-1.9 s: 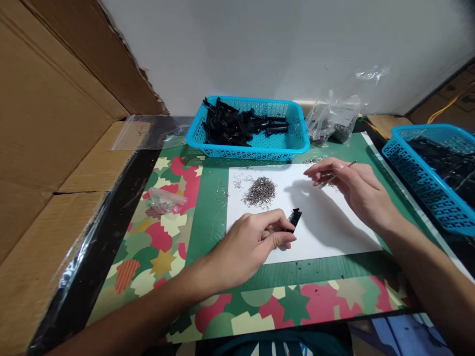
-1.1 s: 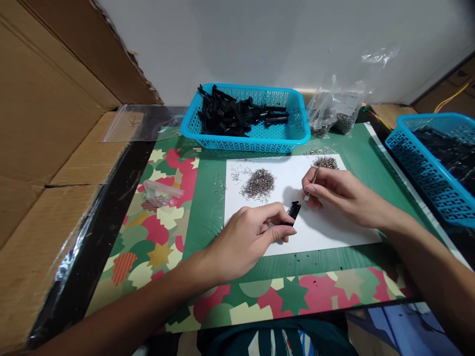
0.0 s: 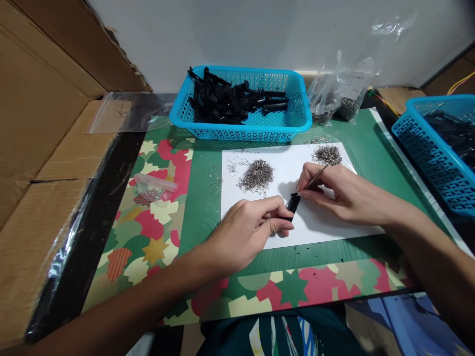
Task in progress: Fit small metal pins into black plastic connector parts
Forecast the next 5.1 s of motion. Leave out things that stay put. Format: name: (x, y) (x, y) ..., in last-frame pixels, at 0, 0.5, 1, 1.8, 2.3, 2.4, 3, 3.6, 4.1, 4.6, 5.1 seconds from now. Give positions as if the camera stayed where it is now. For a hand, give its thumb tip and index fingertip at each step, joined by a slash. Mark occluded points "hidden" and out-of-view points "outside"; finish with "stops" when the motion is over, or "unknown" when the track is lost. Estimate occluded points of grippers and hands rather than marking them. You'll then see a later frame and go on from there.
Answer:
black plastic connector: (292, 206) (293, 205) (279, 180) (245, 153) (247, 155) (249, 154) (269, 177) (264, 175) (261, 177) (271, 170) (280, 184)
thin metal rod tool: (314, 179) (314, 177) (328, 146) (275, 190) (278, 189) (280, 187) (290, 190) (301, 209) (302, 209) (325, 211) (314, 235)
small metal pin: hidden hidden hidden hidden hidden hidden hidden (273, 191) (274, 194) (285, 189) hidden
left hand: (285, 222)/(287, 227) (287, 221)/(289, 227) (274, 194)/(274, 187) (249, 172)/(247, 177) (253, 176)/(253, 181) (256, 178)/(256, 183) (276, 192)/(275, 194) (274, 193)/(270, 195) (272, 194)/(270, 198) (270, 195)/(279, 188) (284, 208)/(279, 175)
right hand: (303, 194)/(307, 197) (302, 193)/(308, 197) (316, 157)/(319, 166) (270, 193)/(266, 195) (272, 191)/(270, 195) (274, 186)/(273, 192) (275, 189)/(274, 194) (282, 197)/(277, 195) (282, 197)/(277, 197) (297, 192)/(290, 198) (299, 207)/(281, 209)

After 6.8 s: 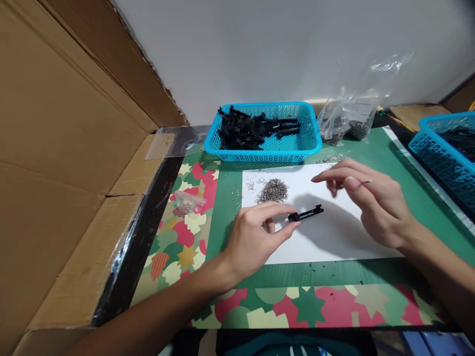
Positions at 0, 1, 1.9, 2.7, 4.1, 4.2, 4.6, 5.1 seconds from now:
black plastic connector: (306, 214) (299, 225) (298, 225) (301, 203) hidden hidden hidden hidden
black plastic connector: (288, 132) (288, 132) (288, 132) (288, 132) (272, 134) (275, 130) (271, 191) (278, 179)
thin metal rod tool: (359, 184) (312, 201) (312, 208) (317, 181) hidden hidden (296, 219) (313, 213)
left hand: (295, 224)/(297, 214) (299, 231)/(299, 232) (297, 230)/(301, 230) (294, 211)/(291, 188) (273, 226)/(286, 237) (273, 221)/(287, 222) (254, 195)/(277, 187) (271, 191)/(278, 185)
right hand: (343, 181)/(314, 185) (301, 215)/(301, 224) (303, 220)/(304, 228) (310, 201)/(309, 200) (266, 139)/(266, 128) (267, 133)/(269, 124) (274, 195)/(264, 189) (298, 196)/(293, 201)

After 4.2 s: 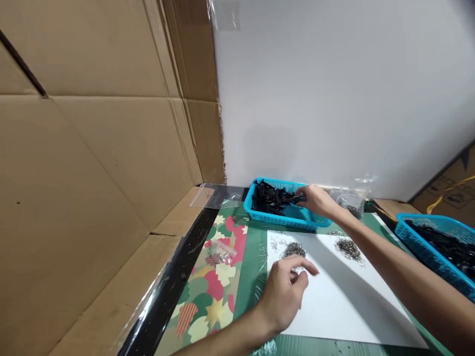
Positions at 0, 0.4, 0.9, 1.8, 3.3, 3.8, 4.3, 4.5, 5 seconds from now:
black plastic connector: (299, 199) (307, 246) (310, 238) (302, 234) (320, 249) (315, 244) (317, 250) (320, 251) (322, 255)
thin metal rod tool: hidden (331, 271) (340, 273) hidden hidden (358, 276) (356, 291) stops
left hand: (307, 275)/(318, 279) (298, 246)/(308, 245) (308, 246)/(311, 242) (311, 247)/(311, 249) (325, 266)/(326, 268) (318, 259)/(328, 255) (326, 268)/(312, 235) (325, 270)/(319, 239) (325, 268)/(316, 244)
right hand: (294, 200)/(295, 194) (311, 249)/(304, 243) (326, 255)/(321, 259) (322, 262)/(318, 269) (326, 262)/(325, 265) (334, 258)/(331, 259) (337, 266)/(332, 273) (337, 268)/(333, 273) (339, 275)/(327, 271)

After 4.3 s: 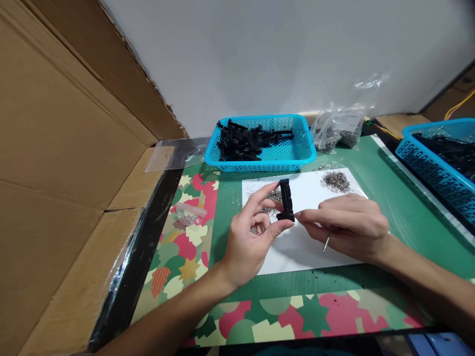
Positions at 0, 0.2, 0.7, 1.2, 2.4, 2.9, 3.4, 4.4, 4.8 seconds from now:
black plastic connector: (286, 201) (290, 201) (293, 204) (291, 218) (301, 214) (299, 206) (289, 206) (297, 214) (299, 214)
thin metal rod tool: (327, 242) (328, 242) (328, 246) (328, 229) (322, 224) (327, 221) (327, 236) (332, 254) (328, 254)
left hand: (294, 222)/(278, 186) (293, 223)/(286, 190) (293, 222)/(285, 195) (289, 210)/(285, 211) (294, 227)/(297, 222) (288, 224)/(293, 223) (282, 222)/(285, 225) (281, 223)/(289, 228) (282, 225)/(290, 229)
right hand: (308, 216)/(301, 226) (307, 219)/(301, 227) (308, 229)/(292, 229) (304, 219)/(299, 219) (301, 218)/(292, 215) (301, 216)/(300, 220) (300, 228)/(297, 232) (308, 229)/(305, 238) (307, 230)/(305, 239)

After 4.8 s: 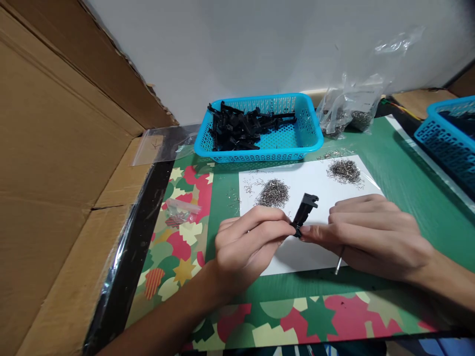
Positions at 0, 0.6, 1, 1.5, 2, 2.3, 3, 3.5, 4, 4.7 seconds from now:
black plastic connector: (304, 214) (301, 207) (305, 210) (304, 221) (311, 225) (311, 226) (306, 226) (307, 228) (307, 221) (343, 277)
thin metal rod tool: (339, 263) (341, 252) (344, 243) (336, 226) (332, 176) (325, 175) (314, 204) (318, 211) (322, 195) (320, 189)
left hand: (283, 226)/(293, 232) (288, 226)/(295, 231) (300, 229)/(294, 221) (294, 226)/(297, 218) (295, 231)/(299, 223) (297, 232)/(300, 222) (298, 234)/(297, 229) (297, 234)/(295, 235) (294, 228)/(295, 221) (318, 288)/(329, 284)
right hand: (313, 232)/(311, 244) (311, 232)/(305, 232) (313, 229)/(305, 227) (308, 222)/(315, 228) (323, 172)/(315, 192) (315, 182)/(312, 184) (307, 223)/(306, 231) (310, 222)/(304, 230) (308, 214)/(308, 222) (309, 192)/(309, 196)

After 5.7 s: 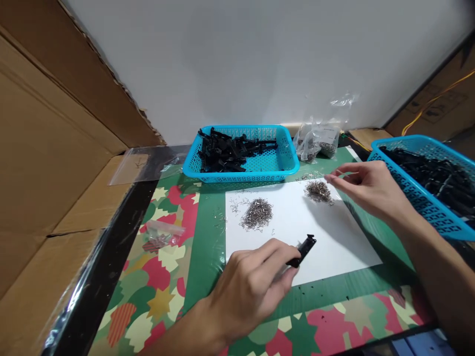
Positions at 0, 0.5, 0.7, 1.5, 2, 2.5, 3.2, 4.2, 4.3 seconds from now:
black plastic connector: (302, 251) (290, 230) (290, 230) (290, 233) (291, 231) (291, 231) (290, 233) (276, 232) (276, 232)
thin metal rod tool: (340, 177) (345, 185) (344, 191) (340, 190) (339, 190) (334, 194) (339, 200) (294, 241) (301, 251)
left hand: (288, 267)/(300, 262) (277, 245)/(288, 242) (276, 245)/(287, 243) (277, 246)/(288, 245) (278, 246)/(288, 243) (277, 247)/(288, 244) (281, 246)/(288, 243) (285, 240)/(287, 247) (285, 239)/(288, 246)
right hand: (322, 177)/(330, 188) (332, 199)/(335, 202) (332, 202)/(335, 203) (336, 201)/(336, 203) (329, 199)/(332, 202) (329, 203)/(328, 205) (331, 211)/(334, 213) (286, 244)/(281, 243) (292, 246)/(280, 244)

